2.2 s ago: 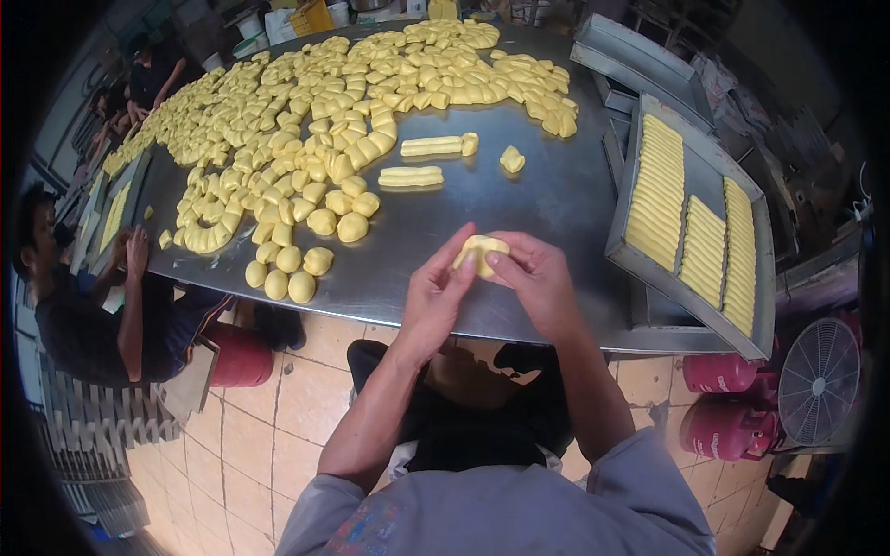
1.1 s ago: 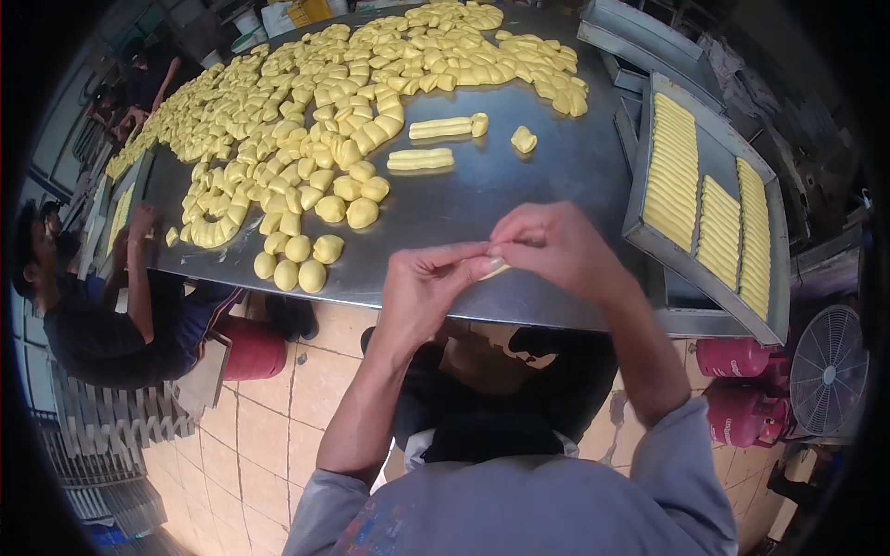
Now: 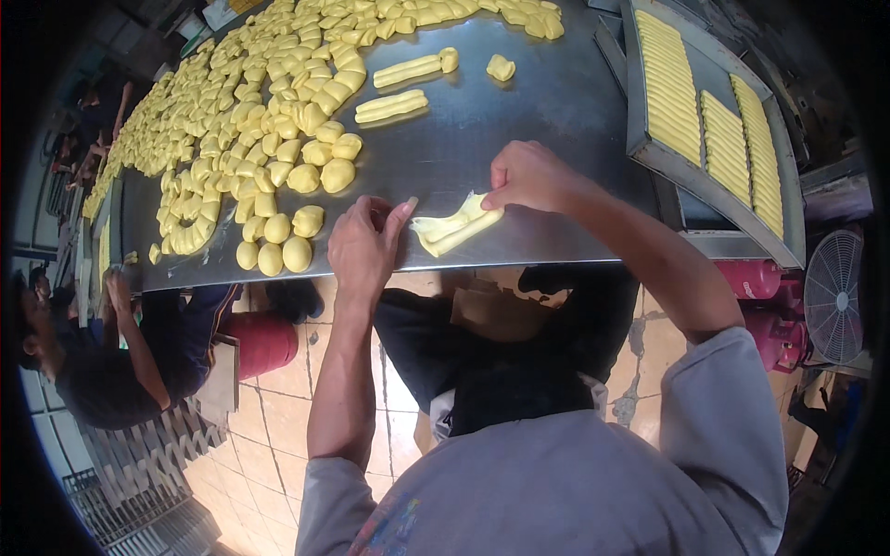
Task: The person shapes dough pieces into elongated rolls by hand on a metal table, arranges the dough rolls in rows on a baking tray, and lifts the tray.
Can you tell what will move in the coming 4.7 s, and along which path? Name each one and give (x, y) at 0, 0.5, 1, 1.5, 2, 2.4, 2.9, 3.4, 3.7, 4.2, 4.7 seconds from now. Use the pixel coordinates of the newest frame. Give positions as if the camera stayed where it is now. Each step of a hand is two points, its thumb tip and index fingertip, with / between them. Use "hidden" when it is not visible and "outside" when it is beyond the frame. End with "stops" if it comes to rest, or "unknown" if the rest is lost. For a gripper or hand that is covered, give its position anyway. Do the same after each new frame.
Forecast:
yellow dough piece: (459, 225) (459, 226) (461, 228) (462, 219) (459, 222) (455, 218) (450, 208) (428, 150) stops
yellow dough piece: (501, 67) (501, 67) (501, 67) (501, 67) (501, 67) (501, 67) (501, 67) (501, 67) (503, 74) (465, 142) (489, 163)
left hand: (409, 209)/(381, 213) (432, 221)/(389, 209) (445, 237)/(400, 215) (438, 229)/(394, 218) (438, 225)/(392, 212) (441, 218)/(395, 208) (421, 216)/(394, 203) (392, 178)/(383, 167) (387, 184)/(370, 168) (442, 163)/(455, 159) (450, 164)/(448, 142)
right hand: (482, 202)/(500, 196) (481, 215)/(493, 196) (478, 215)/(484, 145) (486, 204)/(500, 142) (461, 213)/(478, 143) (463, 203)/(479, 150) (479, 173)/(494, 150) (469, 133)/(462, 125) (516, 74)/(525, 70) (478, 152)/(484, 119) (509, 165)/(492, 141)

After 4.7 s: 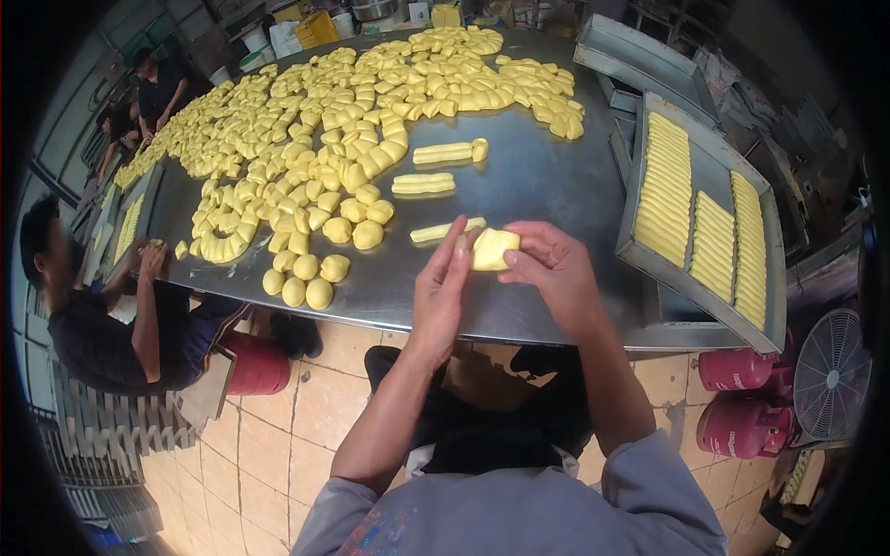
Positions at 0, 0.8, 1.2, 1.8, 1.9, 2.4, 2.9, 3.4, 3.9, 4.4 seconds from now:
yellow dough piece: (494, 250) (488, 263) (488, 290) (482, 304) (480, 307) (482, 302) (480, 300) (484, 299) (477, 293) (475, 291)
left hand: (463, 246)/(465, 225) (477, 265)/(478, 243) (486, 281)/(480, 269) (454, 308)/(421, 278) (453, 303)/(420, 282) (476, 303)/(428, 272) (455, 304)/(422, 282) (483, 302)/(439, 280) (472, 289)/(431, 275) (452, 288)/(421, 283)
right hand: (511, 253)/(501, 231) (504, 269)/(497, 251) (495, 278)/(492, 271) (515, 288)/(537, 240) (500, 291)/(524, 241) (502, 288)/(526, 239) (506, 285)/(534, 232) (493, 299)/(509, 241) (492, 277)/(515, 236) (495, 273)/(520, 241)

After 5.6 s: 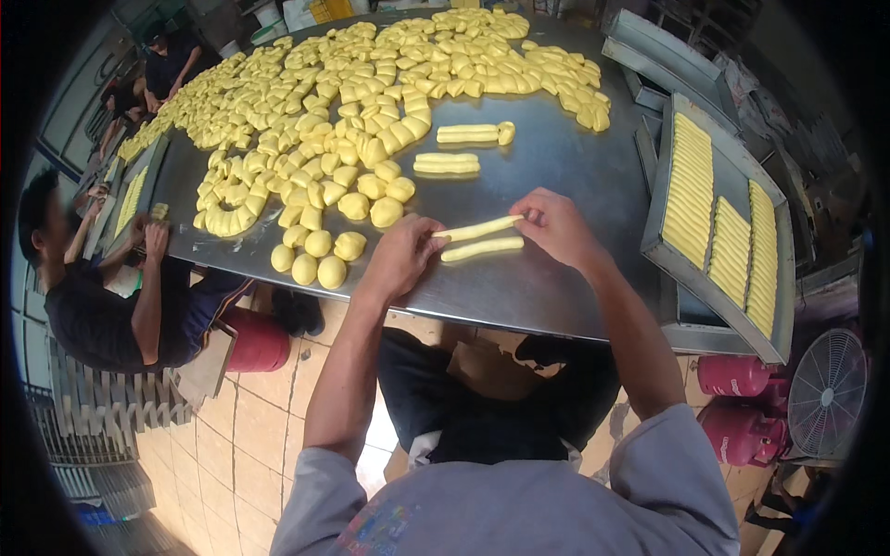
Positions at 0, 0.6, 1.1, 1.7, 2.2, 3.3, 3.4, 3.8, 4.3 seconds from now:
yellow dough piece: (477, 228) (481, 237) (478, 242) (492, 79) (483, 105) stops
yellow dough piece: (483, 249) (484, 248) (481, 253) (496, 87) (483, 112) stops
small yellow dough lump: (506, 132) (506, 132) (506, 132) (506, 132) (520, 155) (560, 77) (539, 116) stops
yellow dough piece: hidden hidden hidden hidden hidden hidden hidden (578, 107) (460, 225)
left hand: (444, 240)/(436, 232) (463, 267)/(450, 235) (444, 245)/(418, 214) (431, 240)/(416, 226) (430, 240)/(419, 229) (447, 237)/(436, 222) (452, 245)/(442, 232) (454, 253)/(449, 246) (432, 221)/(456, 219)
right hand: (522, 222)/(514, 211) (523, 247)/(514, 222) (504, 243)/(504, 239) (511, 59)/(510, 60) (526, 155)/(523, 145) (569, 81)/(571, 78) (558, 120)/(563, 116) (570, 110)/(567, 107) (486, 234)/(473, 196)

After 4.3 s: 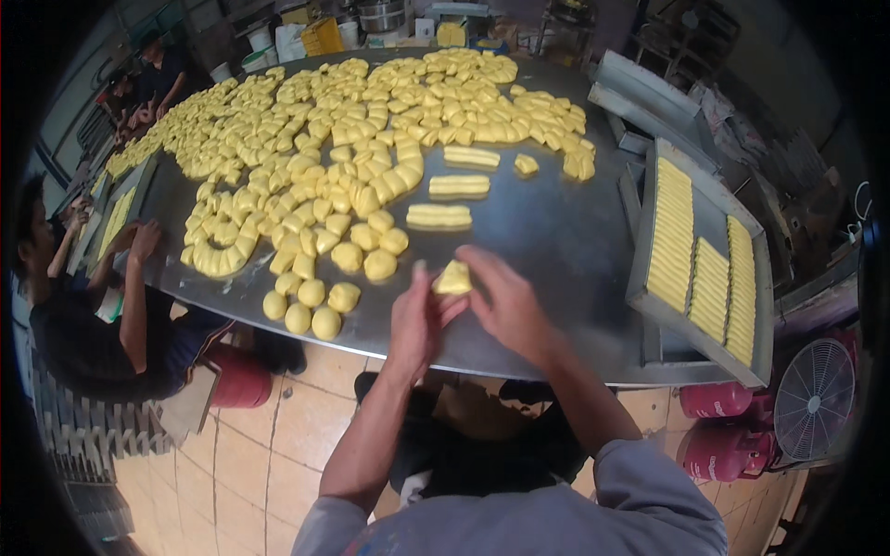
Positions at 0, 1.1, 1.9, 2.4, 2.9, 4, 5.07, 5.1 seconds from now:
yellow dough piece: (452, 279) (544, 321) (496, 332) (481, 332) (483, 331) (485, 327) (475, 321) (475, 321)
left hand: (425, 275)/(447, 272) (508, 306)/(516, 294) (491, 317)/(487, 309) (461, 333)/(426, 313) (462, 330)/(426, 310) (477, 318)/(427, 299) (457, 317)/(414, 302) (456, 315)/(413, 302)
right hand: (477, 289)/(466, 252) (535, 313)/(526, 297) (498, 317)/(489, 298) (504, 321)/(522, 319) (501, 313)/(521, 263) (487, 314)/(509, 256) (473, 315)/(493, 263) (472, 313)/(493, 262)

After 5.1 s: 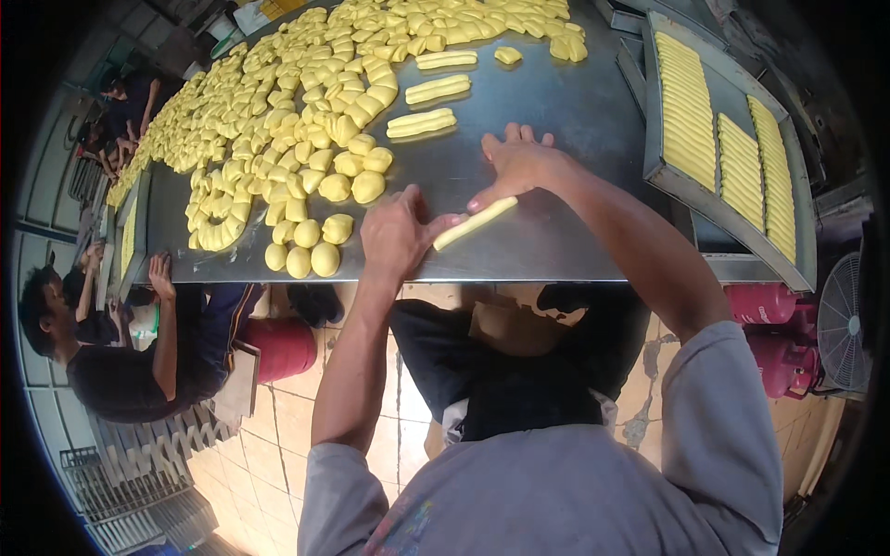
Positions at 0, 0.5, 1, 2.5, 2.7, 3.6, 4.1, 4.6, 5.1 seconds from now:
yellow dough piece: (476, 222) (471, 217) (453, 174) stops
yellow dough piece: hidden hidden hidden (504, 172) (512, 193) (514, 226) (501, 244) stops
left hand: (461, 222)/(415, 218) (453, 236)/(437, 223) (429, 203)/(414, 186) (486, 175)/(489, 156) (457, 169)/(484, 153) (515, 212)/(507, 200) (481, 243)/(439, 224) stops
right hand: (480, 217)/(495, 161) (503, 198)/(508, 180) (527, 74)/(516, 64) (517, 162)/(502, 154) (530, 184)/(510, 169) (518, 209)/(506, 179) (532, 225)/(550, 171) (513, 228)/(541, 177) (524, 234)/(535, 216)

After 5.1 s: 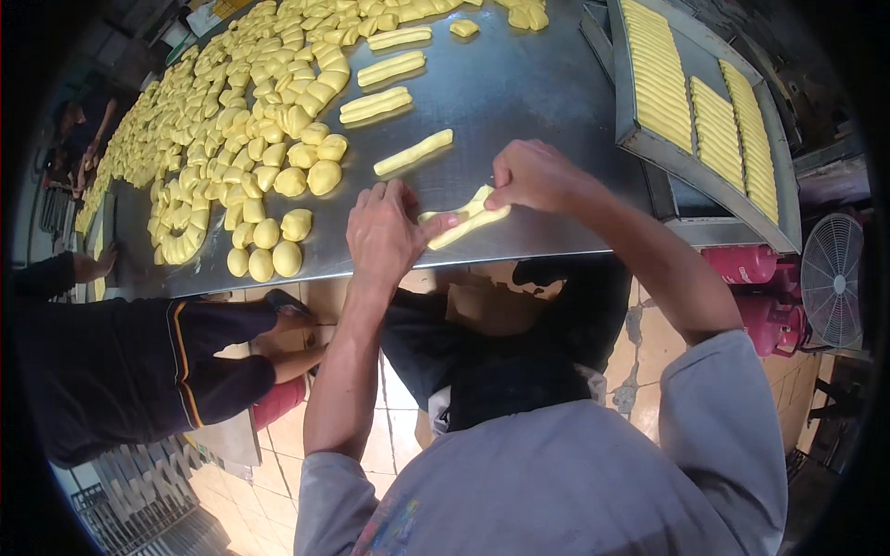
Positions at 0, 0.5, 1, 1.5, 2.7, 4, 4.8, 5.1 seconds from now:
yellow dough piece: (413, 152) (413, 152) (413, 152) (413, 152) (413, 152) (441, 177) (430, 152) (430, 60)
yellow dough piece: (467, 220) (466, 220) (471, 210) (462, 215) (461, 199) (446, 192) (447, 161) (449, 68)
left hand: (452, 223)/(408, 204) (461, 226)/(401, 213) (476, 218)/(416, 201) (453, 226)/(403, 214) (429, 210)/(401, 203) (403, 206)/(394, 189) (370, 189)/(359, 190) (375, 187)/(368, 192)
right hand: (493, 211)/(504, 191) (490, 209)/(496, 138) (501, 217)/(498, 153) (488, 205)/(499, 145) (489, 170)/(497, 155) (482, 161)/(473, 155) (459, 134)/(457, 128) (450, 26)/(454, 26)

